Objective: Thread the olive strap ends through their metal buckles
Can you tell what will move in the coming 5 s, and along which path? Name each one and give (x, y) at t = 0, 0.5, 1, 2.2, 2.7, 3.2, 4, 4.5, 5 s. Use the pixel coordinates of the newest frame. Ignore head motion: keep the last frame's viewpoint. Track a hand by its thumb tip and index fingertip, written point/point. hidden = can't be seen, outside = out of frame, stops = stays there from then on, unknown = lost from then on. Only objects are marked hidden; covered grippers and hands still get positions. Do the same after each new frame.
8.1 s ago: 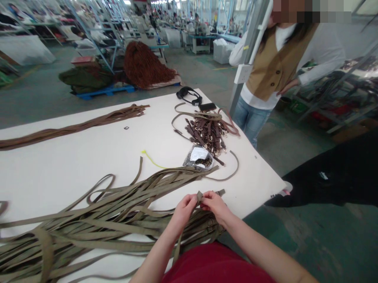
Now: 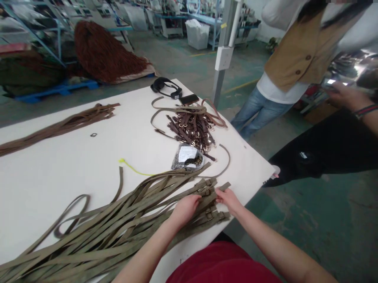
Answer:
olive strap: (171, 218) (162, 216) (115, 205) (146, 182) (63, 271) (117, 232) (136, 233) hidden hidden
olive strap: hidden hidden hidden hidden hidden hidden hidden (150, 208) (165, 206)
metal buckle: (211, 194) (216, 180) (206, 175) hidden hidden hidden hidden hidden hidden
right hand: (215, 189)/(214, 190) (217, 175)/(215, 177) (203, 176)/(204, 174) (334, 156)/(326, 154) (217, 174)/(216, 172) (179, 217)/(175, 212) (194, 239)/(186, 218) (196, 233)/(186, 212) (196, 226)/(194, 203)

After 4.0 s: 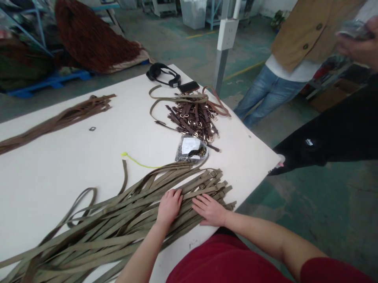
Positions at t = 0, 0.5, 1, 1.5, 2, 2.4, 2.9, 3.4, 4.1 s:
olive strap: hidden (157, 199) (171, 197) (169, 202) (168, 203) (163, 212) (153, 236) (164, 217) (156, 239)
metal buckle: hidden hidden hidden hidden (203, 149) (200, 166) (194, 193) (197, 194) (201, 196)
left hand: (182, 198)/(182, 191) (189, 208)/(193, 202) (193, 185)/(194, 185) (196, 185)/(197, 188) (194, 185)/(196, 189) (189, 182)/(191, 185) (192, 198)/(195, 198) (187, 192)/(189, 195) (196, 200)/(198, 206)
right hand: (201, 226)/(192, 207) (203, 220)/(192, 202) (203, 214)/(199, 193) (203, 159)/(201, 161) (204, 151)/(203, 152) (201, 163)/(201, 164) (196, 199)/(192, 191) unknown

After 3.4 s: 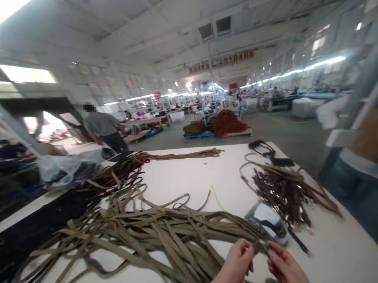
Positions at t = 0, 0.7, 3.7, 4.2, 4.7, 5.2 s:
olive strap: (224, 248) (219, 253) hidden hidden (198, 273) (223, 252)
metal buckle: (262, 255) (267, 260) hidden hidden outside (284, 274)
left hand: (251, 246)/(252, 253) (260, 258)/(258, 270) unknown

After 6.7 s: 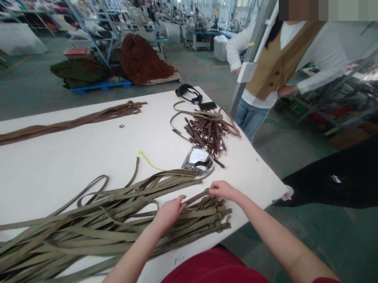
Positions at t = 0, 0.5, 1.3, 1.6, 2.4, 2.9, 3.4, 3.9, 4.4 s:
olive strap: (159, 208) (159, 213) (165, 221) (162, 226) (159, 220) (165, 220) (163, 222) (162, 225) (157, 216)
metal buckle: hidden (209, 162) (199, 200) (201, 204) (208, 201) (210, 210) (207, 207) (208, 207) (211, 195)
left hand: (186, 204)/(186, 201) (191, 194)/(190, 204) (197, 198)/(197, 200) (199, 208)/(200, 205) (199, 211)/(197, 220) (207, 212)/(210, 204) (205, 210)/(204, 210) (208, 212)/(205, 205) (174, 215)/(178, 213)
right hand: (210, 192)/(209, 194) (211, 164)/(210, 166) (203, 199)/(202, 197) (203, 204)/(204, 203) (212, 202)/(209, 197) (208, 215)/(207, 206) (208, 207)/(209, 204) (211, 211)/(209, 207) (220, 198)/(217, 195)

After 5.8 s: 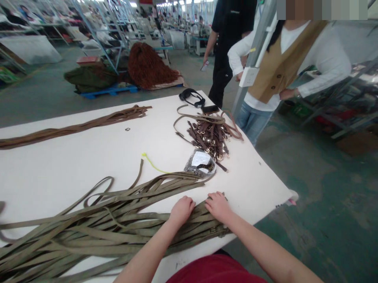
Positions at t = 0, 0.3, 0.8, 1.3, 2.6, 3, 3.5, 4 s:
olive strap: (162, 197) (164, 204) (166, 212) (159, 218) (162, 233) (160, 233) (166, 226) (157, 232)
metal buckle: hidden hidden hidden (199, 190) (201, 202) (203, 204) (210, 196) (206, 207)
left hand: (193, 202)/(192, 204) (189, 195)/(188, 193) (195, 197)/(196, 199) (196, 189)/(195, 194) (200, 203)/(199, 202) (199, 205)/(199, 204) (196, 202)/(195, 208) (198, 213)/(199, 214)
right hand: (205, 205)/(205, 204) (213, 178)/(211, 176) (211, 165)/(210, 167) (202, 191)/(200, 196) (204, 204)/(202, 204) (206, 204)/(201, 201) (214, 196)/(212, 191) (210, 206)/(209, 203)

